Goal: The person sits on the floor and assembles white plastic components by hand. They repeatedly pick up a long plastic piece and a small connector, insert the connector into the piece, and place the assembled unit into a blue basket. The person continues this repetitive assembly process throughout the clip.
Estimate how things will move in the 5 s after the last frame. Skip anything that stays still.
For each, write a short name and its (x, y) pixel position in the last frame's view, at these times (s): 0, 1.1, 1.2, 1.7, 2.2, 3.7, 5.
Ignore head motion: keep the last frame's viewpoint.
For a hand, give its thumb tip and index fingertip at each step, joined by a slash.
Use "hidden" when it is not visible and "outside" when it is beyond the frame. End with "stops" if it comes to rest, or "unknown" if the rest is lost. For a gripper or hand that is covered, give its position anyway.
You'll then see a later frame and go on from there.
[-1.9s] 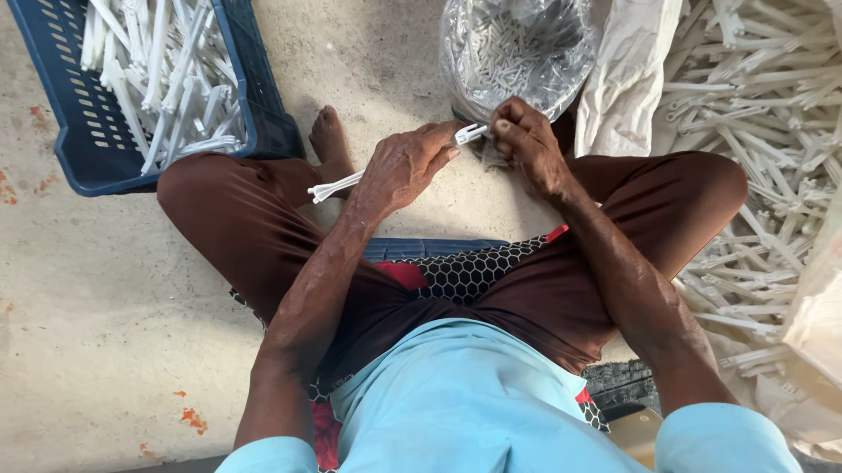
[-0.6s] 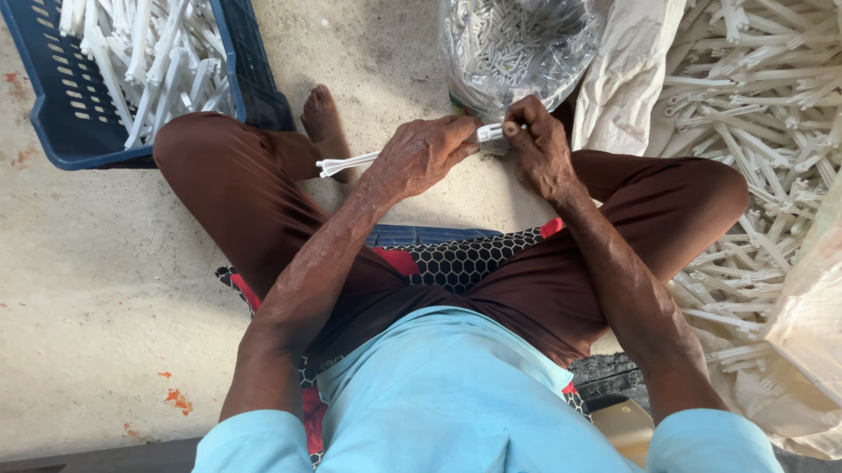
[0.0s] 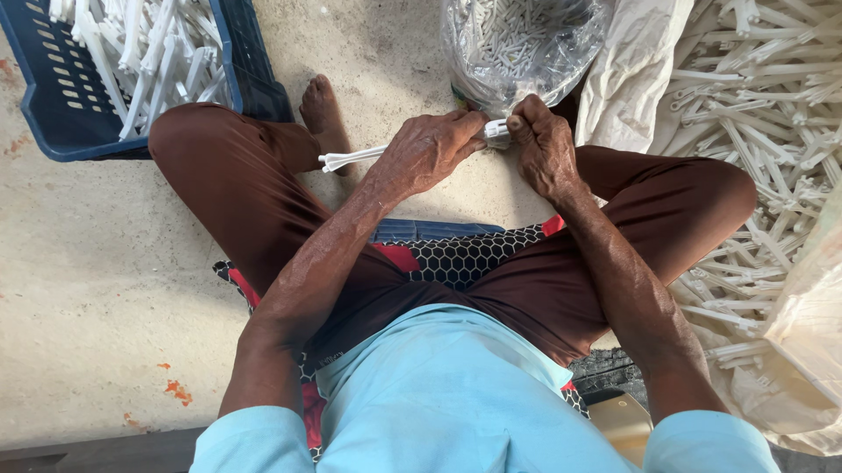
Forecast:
left hand: (481, 149)/(480, 129) (486, 148)/(480, 129) (487, 149)/(478, 134) (485, 147)/(478, 132) (484, 140)/(473, 131) outside (371, 6)/outside
right hand: (513, 119)/(520, 132) (510, 121)/(520, 127) (510, 116)/(518, 129) (514, 121)/(520, 129) (510, 106)/(520, 139) (571, 123)/(550, 143) (750, 100)/(743, 108)

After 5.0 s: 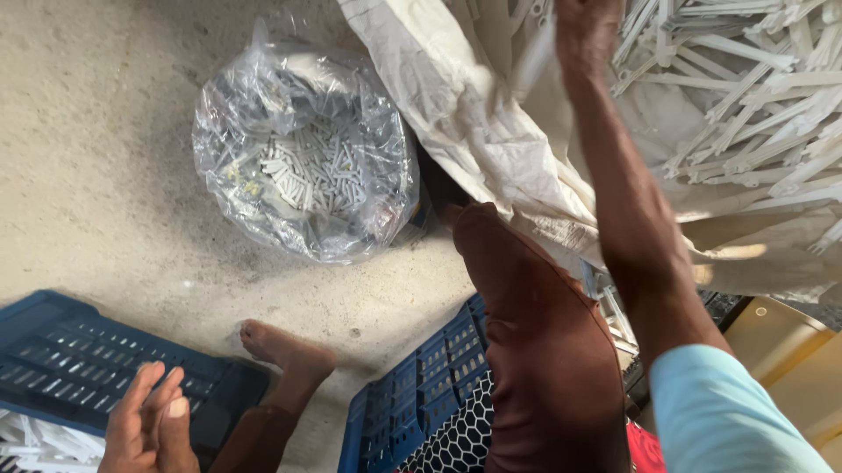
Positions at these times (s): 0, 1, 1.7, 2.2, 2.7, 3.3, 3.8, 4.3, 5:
long white plastic piece: hidden (540, 22) (673, 327) hidden hidden (724, 176) (720, 296) (740, 339) (311, 398)
long white plastic piece: hidden hidden hidden hidden hidden (663, 182) (683, 291) (743, 324) (265, 375)
left hand: (179, 401)/(153, 376) (207, 382)/(187, 357) (216, 381)/(186, 358) (205, 363)/(180, 351) (211, 368)/(187, 348) (218, 382)/(192, 359) (206, 426)/(174, 390) (243, 441)/(237, 408) (297, 403)/(309, 373)
right hand: outside (521, 41)/(533, 44) (643, 312)/(655, 310) (636, 127)/(628, 106) (619, 74)/(615, 69) (684, 163)/(705, 149) (686, 280)/(699, 263) (706, 321)/(719, 305) (389, 376)/(365, 377)

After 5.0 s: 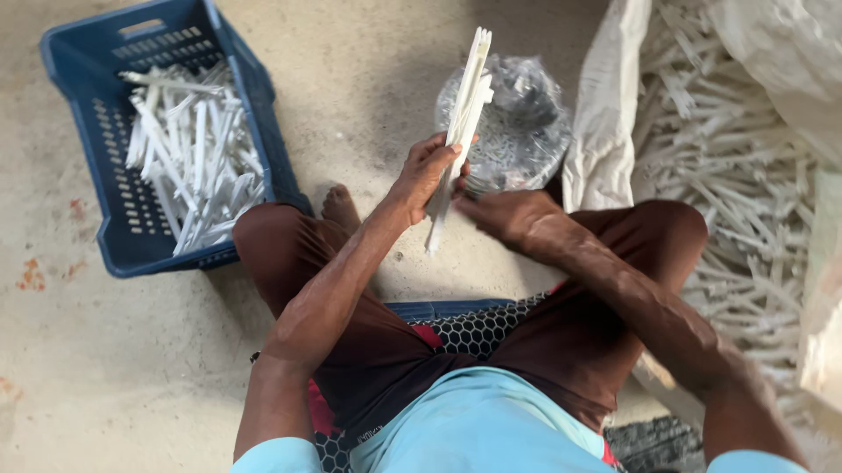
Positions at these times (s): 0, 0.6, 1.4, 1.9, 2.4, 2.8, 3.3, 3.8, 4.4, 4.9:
long white plastic piece: (458, 160) (478, 170) (466, 137) (476, 123) (475, 133) (479, 139) stops
long white plastic piece: (463, 112) (478, 130) (463, 102) (489, 89) (492, 102) (493, 108) (494, 114) stops
small white connector: hidden hidden (554, 128) (559, 109) (553, 109) (547, 117) (539, 122) stops
left hand: (459, 148)/(472, 144) (480, 184)/(464, 161) (455, 145)/(454, 140) (467, 124)/(459, 126) (471, 138)/(462, 137) (470, 143)/(463, 142) (473, 147)/(465, 146) stops
right hand: (498, 203)/(479, 193) (509, 129)/(511, 140) (557, 120)/(559, 116) (564, 111)/(561, 101) (559, 109)/(565, 104) (551, 116)/(554, 113) (548, 112)/(548, 130) (555, 114)/(552, 137) (551, 114)/(553, 129) (559, 110)/(555, 130)

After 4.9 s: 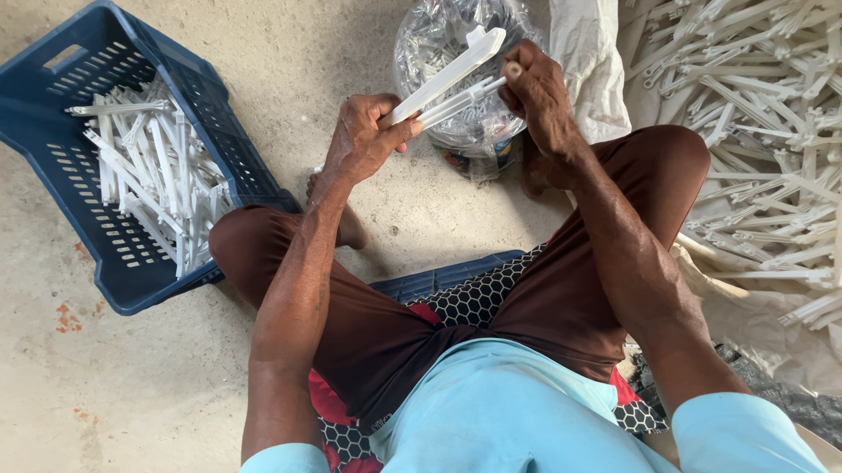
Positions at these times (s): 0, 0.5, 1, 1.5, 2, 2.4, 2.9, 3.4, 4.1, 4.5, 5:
right hand: (508, 63)/(510, 85) (502, 75)/(506, 100) (500, 87)/(507, 118) (497, 88)/(497, 109) (499, 89)/(505, 99) (503, 86)/(509, 100) (502, 86)/(508, 103) (498, 91)/(507, 100) (495, 88)/(499, 104) (496, 87)/(499, 92) (492, 84)/(494, 102)

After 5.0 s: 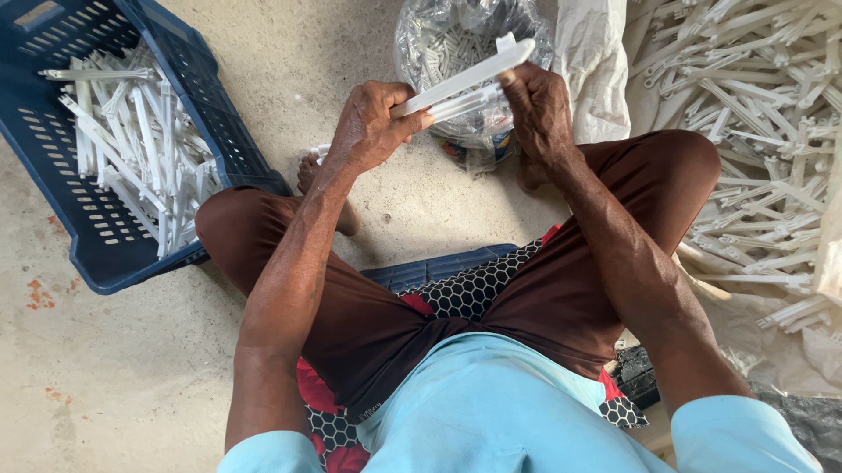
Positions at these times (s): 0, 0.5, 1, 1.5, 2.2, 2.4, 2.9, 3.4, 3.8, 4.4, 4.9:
long white plastic piece: (437, 113) (437, 115) (438, 117) (331, 92) hidden hidden hidden hidden hidden hidden hidden
long white plastic piece: (453, 83) (456, 87) (458, 94) (387, 41) (268, 38) (394, 75) (411, 103) (404, 104) (407, 108) stops
small white connector: hidden hidden hidden hidden (511, 64) (535, 61) (513, 63) (515, 70) (517, 66) (497, 74) (490, 81)
left hand: (431, 116)/(418, 120) (433, 118)/(417, 123) (436, 118)/(414, 124) (357, 79)/(340, 74) (253, 83)/(247, 65) (388, 93)/(382, 89) (410, 113)/(408, 94) (409, 113)/(405, 94) (408, 113)/(406, 101) (410, 118)/(410, 106) (412, 123)/(410, 106)
right hand: (502, 77)/(501, 96) (504, 78)/(500, 96) (503, 73)/(510, 108) (524, 77)/(544, 95) (511, 70)/(502, 58) (543, 54)/(535, 45) (521, 62)/(523, 59) (515, 75)/(535, 74) (530, 56)/(531, 55) (508, 67)/(515, 62) (496, 76)/(501, 72)

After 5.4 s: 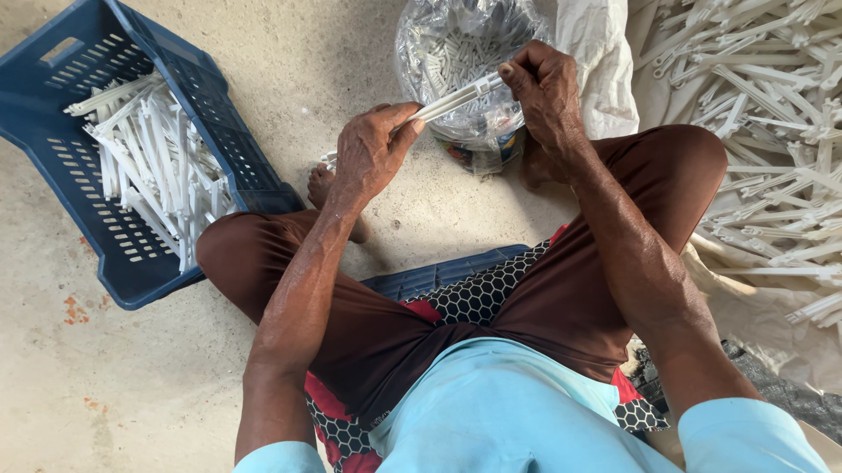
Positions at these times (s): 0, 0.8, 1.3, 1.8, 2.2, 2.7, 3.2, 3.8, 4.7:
right hand: (500, 64)/(509, 81) (503, 61)/(515, 81) (509, 69)/(512, 79) (505, 72)/(509, 99) (505, 70)/(513, 86) (512, 69)/(511, 95) (509, 69)/(511, 96) (518, 70)/(517, 86) (511, 71)/(516, 88)

